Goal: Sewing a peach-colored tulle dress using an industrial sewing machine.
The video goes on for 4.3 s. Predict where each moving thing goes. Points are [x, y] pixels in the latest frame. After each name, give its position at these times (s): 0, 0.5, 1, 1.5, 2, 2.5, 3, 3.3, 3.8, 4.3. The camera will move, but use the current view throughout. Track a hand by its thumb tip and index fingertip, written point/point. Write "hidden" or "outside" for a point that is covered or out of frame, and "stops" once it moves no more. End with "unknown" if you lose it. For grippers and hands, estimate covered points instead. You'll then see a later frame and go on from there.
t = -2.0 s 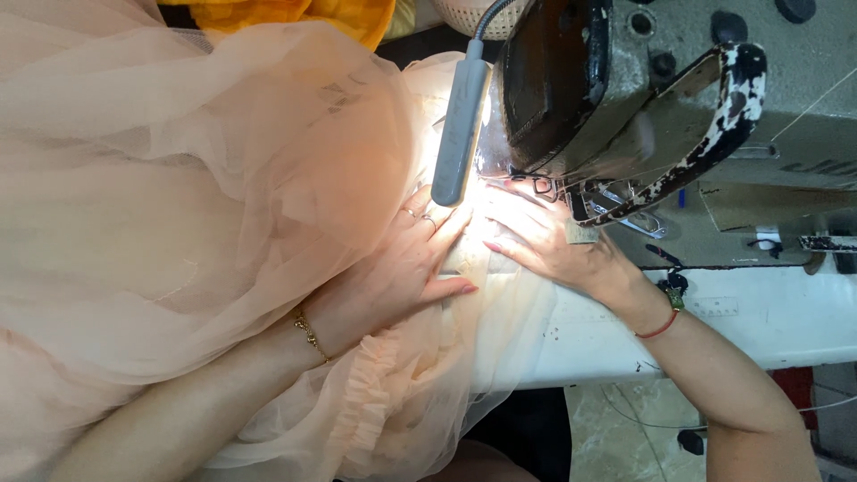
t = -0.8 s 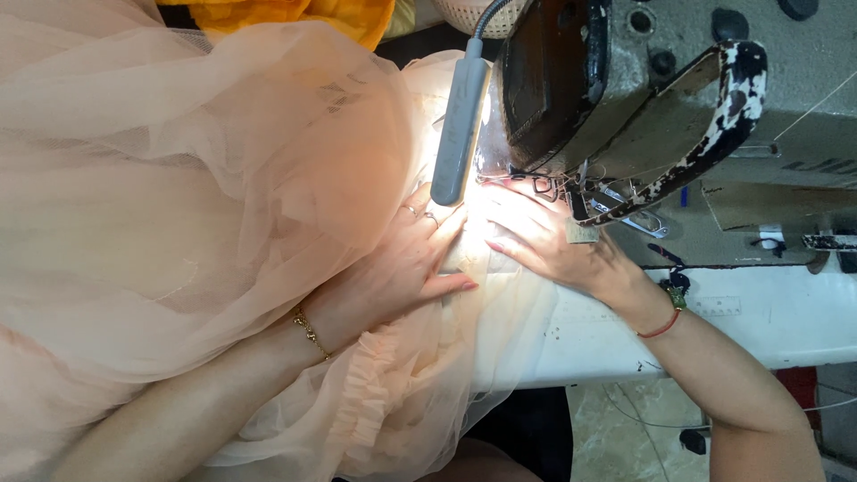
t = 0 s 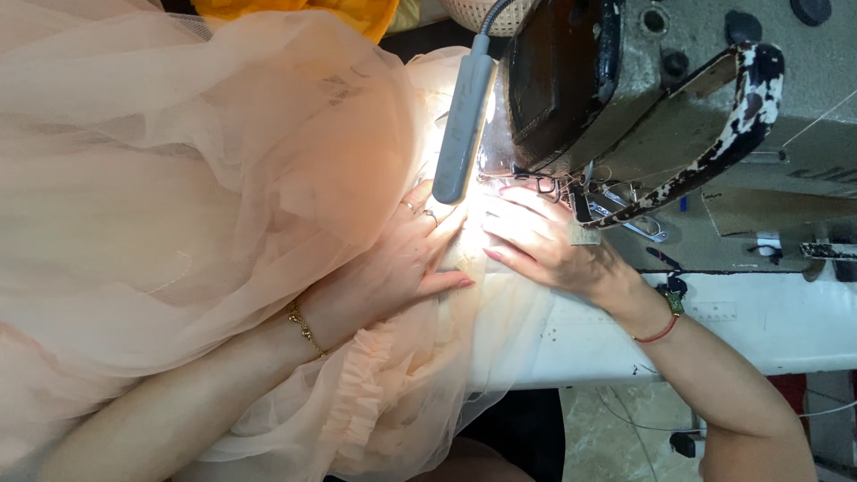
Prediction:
right hand: [491, 251]/[487, 221] [491, 251]/[485, 223] [495, 252]/[490, 224] [492, 251]/[487, 220] [497, 248]/[492, 224] [505, 248]/[493, 226] [501, 246]/[492, 221] [501, 245]/[488, 212] [514, 245]/[493, 223] [502, 243]/[488, 211]

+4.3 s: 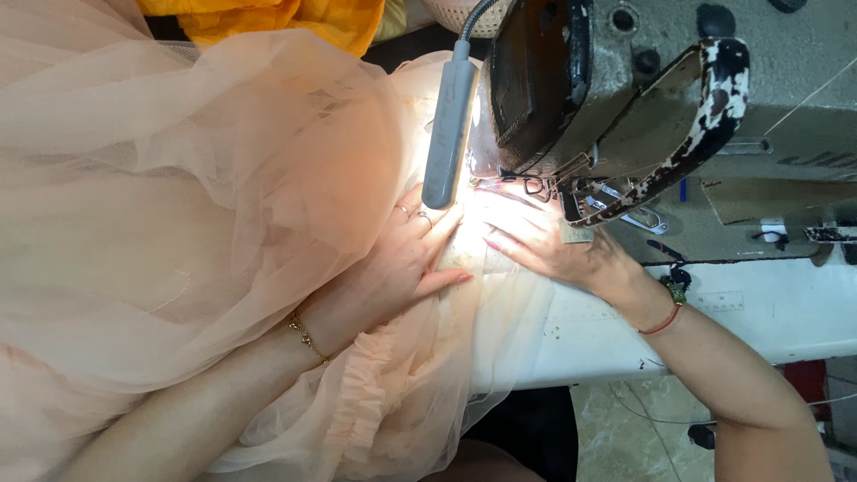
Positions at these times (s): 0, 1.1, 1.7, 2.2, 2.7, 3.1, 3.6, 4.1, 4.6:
right hand: [495, 243]/[479, 212] [500, 237]/[482, 209] [507, 242]/[480, 217] [497, 238]/[482, 210] [498, 237]/[482, 209] [482, 270]/[478, 227] [490, 248]/[485, 221] [491, 248]/[485, 215] [501, 243]/[487, 213]

